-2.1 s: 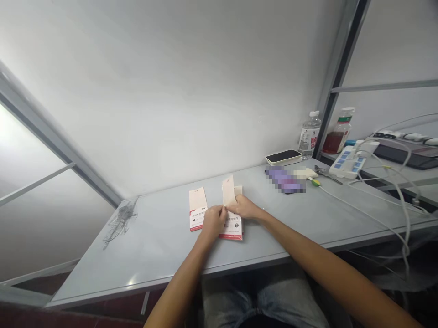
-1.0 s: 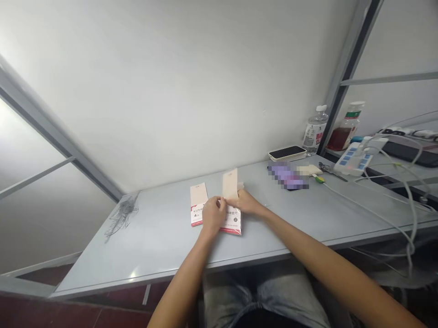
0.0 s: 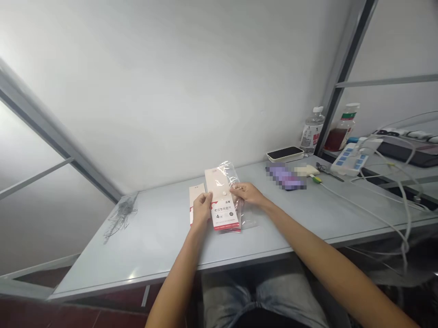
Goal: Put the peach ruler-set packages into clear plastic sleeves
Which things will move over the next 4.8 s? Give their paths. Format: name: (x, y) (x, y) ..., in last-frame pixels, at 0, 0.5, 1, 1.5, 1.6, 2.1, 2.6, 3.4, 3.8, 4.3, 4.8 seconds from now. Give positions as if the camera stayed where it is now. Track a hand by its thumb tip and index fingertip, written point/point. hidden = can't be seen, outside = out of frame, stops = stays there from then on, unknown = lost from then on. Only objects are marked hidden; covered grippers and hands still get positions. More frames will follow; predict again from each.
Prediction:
peach ruler-set card with red-and-white label: (220, 197) (200, 203) stops
peach ruler-set card with red-and-white label: hidden (228, 205) (228, 205) (228, 205) (228, 205) (225, 197) (226, 198) (225, 187) (226, 188) (230, 192) (231, 200)
clear plastic sleeve: (236, 194) (253, 200) (250, 201) hidden hidden hidden hidden hidden hidden hidden hidden
clear plastic sleeve: hidden (228, 205) (228, 205) (228, 205) (228, 205) (225, 197) (226, 198) (225, 187) (226, 188) (230, 192) (231, 200)
left hand: (210, 193)/(212, 201) (191, 199)/(187, 196) (227, 207)/(224, 203) (221, 205)/(221, 210) (219, 205)/(220, 210) (219, 199)/(220, 198) (220, 196)/(224, 202) (218, 188)/(221, 191) (219, 189)/(221, 192) (221, 190)/(224, 195) (225, 198)/(225, 204)
right hand: (230, 189)/(230, 194) (244, 189)/(251, 183) (242, 186)/(240, 183) (232, 195)/(231, 200) (232, 194)/(231, 199) (226, 195)/(227, 201) (227, 192)/(230, 200) (225, 184)/(227, 192) (222, 187)/(221, 189) (225, 193)/(228, 195) unknown

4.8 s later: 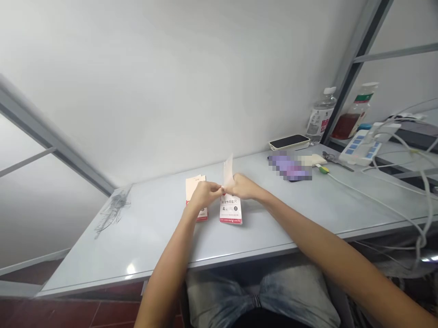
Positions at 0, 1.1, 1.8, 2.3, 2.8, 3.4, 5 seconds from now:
peach ruler-set card with red-and-white label: (230, 191) (230, 189) (233, 193) (235, 195) (230, 184) (224, 184) (200, 194)
clear plastic sleeve: (230, 191) (230, 189) (233, 193) (235, 195) (230, 184) (228, 183) (244, 180)
left hand: (223, 190)/(223, 196) (222, 186)/(220, 196) (224, 192)/(221, 202) (225, 194)/(223, 202) (219, 183)/(220, 183) (214, 176)/(215, 183) (204, 195)/(192, 195)

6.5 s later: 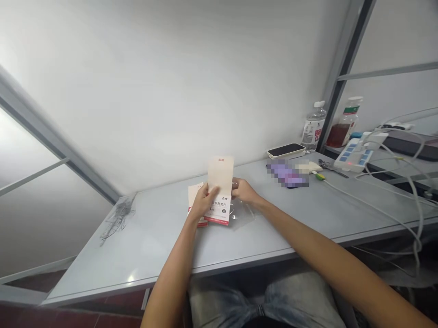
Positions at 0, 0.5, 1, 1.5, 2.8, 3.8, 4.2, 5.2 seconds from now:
peach ruler-set card with red-and-white label: (220, 190) (219, 194) (212, 189) (219, 192) (195, 179) (216, 180) (207, 177) (199, 173)
clear plastic sleeve: (238, 200) (238, 200) (236, 195) (237, 193) (226, 188) (235, 184) (231, 187) (228, 187)
left hand: (218, 187)/(219, 187) (218, 191)/(220, 191) (212, 187)/(214, 189) (216, 188)/(219, 194) (189, 181)/(193, 186) (218, 189)/(219, 189) (210, 183)/(214, 184) (204, 181)/(203, 180)
right hand: (227, 194)/(223, 187) (227, 197)/(223, 191) (225, 192)/(223, 188) (226, 194)/(224, 193) (221, 191)/(218, 193) (228, 181)/(229, 185) (226, 184)/(224, 186) (226, 185)/(221, 185)

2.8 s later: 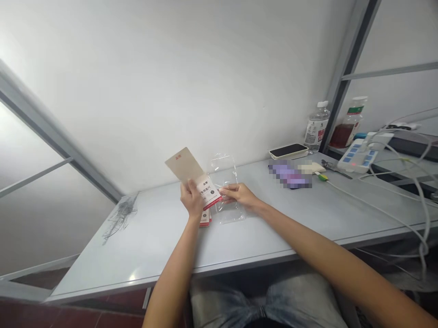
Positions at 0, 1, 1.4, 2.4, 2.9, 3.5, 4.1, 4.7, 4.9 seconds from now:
peach ruler-set card with red-and-white label: (196, 179) (217, 180) (209, 177) (200, 173) (220, 183) (222, 190) (220, 205) (220, 211) (222, 214)
clear plastic sleeve: (227, 189) (236, 184) (232, 187) (230, 187) (234, 187) (235, 191) (236, 200) (237, 203) (238, 206)
left hand: (190, 181)/(194, 186) (219, 190)/(220, 189) (212, 183)/(215, 184) (205, 181)/(205, 180) (222, 190)/(223, 193) (221, 195)/(220, 195) (211, 184)/(215, 184) (213, 188)/(211, 186) (214, 190)/(212, 187)
right hand: (222, 191)/(219, 193) (229, 181)/(230, 186) (227, 184)/(225, 186) (227, 185)/(223, 186) (229, 181)/(227, 185) (226, 183)/(226, 188) (225, 193)/(223, 193) (224, 194)/(219, 188) (224, 195)/(220, 188)

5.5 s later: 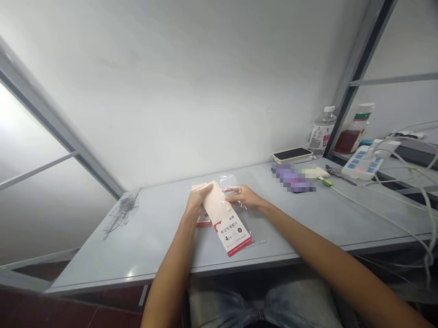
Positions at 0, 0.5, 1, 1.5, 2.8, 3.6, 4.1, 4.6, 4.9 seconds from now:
peach ruler-set card with red-and-white label: (224, 217) (227, 217) (233, 224) (232, 230) (227, 196) (232, 191) (232, 186) (229, 193) (228, 194)
clear plastic sleeve: (241, 210) (243, 209) (246, 214) (242, 215) (233, 196) (234, 190) (233, 185) (231, 191) (230, 193)
left hand: (214, 187)/(214, 189) (216, 188)/(215, 189) (216, 194)/(212, 194) (219, 199)/(213, 200) (222, 191)/(214, 200) (218, 185)/(220, 193) (225, 189)/(227, 198) (222, 187)/(225, 194) (222, 188)/(221, 197)
right hand: (226, 200)/(223, 193) (227, 190)/(223, 184) (227, 196)/(221, 189) (226, 201)/(220, 195) (228, 189)/(227, 186) (228, 189)/(229, 181) (228, 188)/(226, 185) (226, 197)/(223, 195) (226, 199)/(223, 197)

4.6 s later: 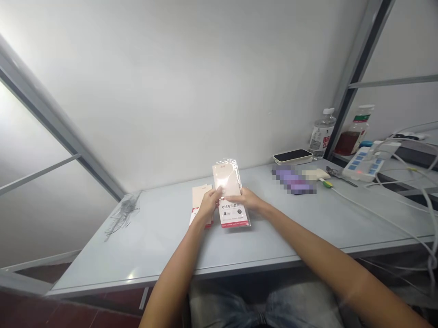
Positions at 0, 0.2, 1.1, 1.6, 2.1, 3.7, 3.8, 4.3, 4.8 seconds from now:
peach ruler-set card with red-and-white label: (230, 195) (229, 196) (229, 193) (228, 196) (230, 195) (230, 194) (231, 195) (230, 197) (226, 203)
clear plastic sleeve: (232, 193) (231, 194) (230, 192) (231, 195) (232, 194) (232, 193) (232, 194) (230, 197) (227, 202)
left hand: (223, 189)/(226, 196) (223, 190)/(222, 199) (222, 189)/(225, 195) (224, 193)/(224, 198) (222, 190)/(227, 193) (223, 192)/(222, 198) (224, 193)/(223, 198) (225, 192)/(228, 196) (224, 198)/(218, 205)
right hand: (227, 198)/(224, 196) (227, 200)/(224, 199) (228, 192)/(224, 196) (226, 197)/(227, 201) (227, 194)/(226, 199) (227, 194)/(229, 197) (226, 194)/(229, 197) (228, 189)/(229, 199) (235, 186)/(238, 195)

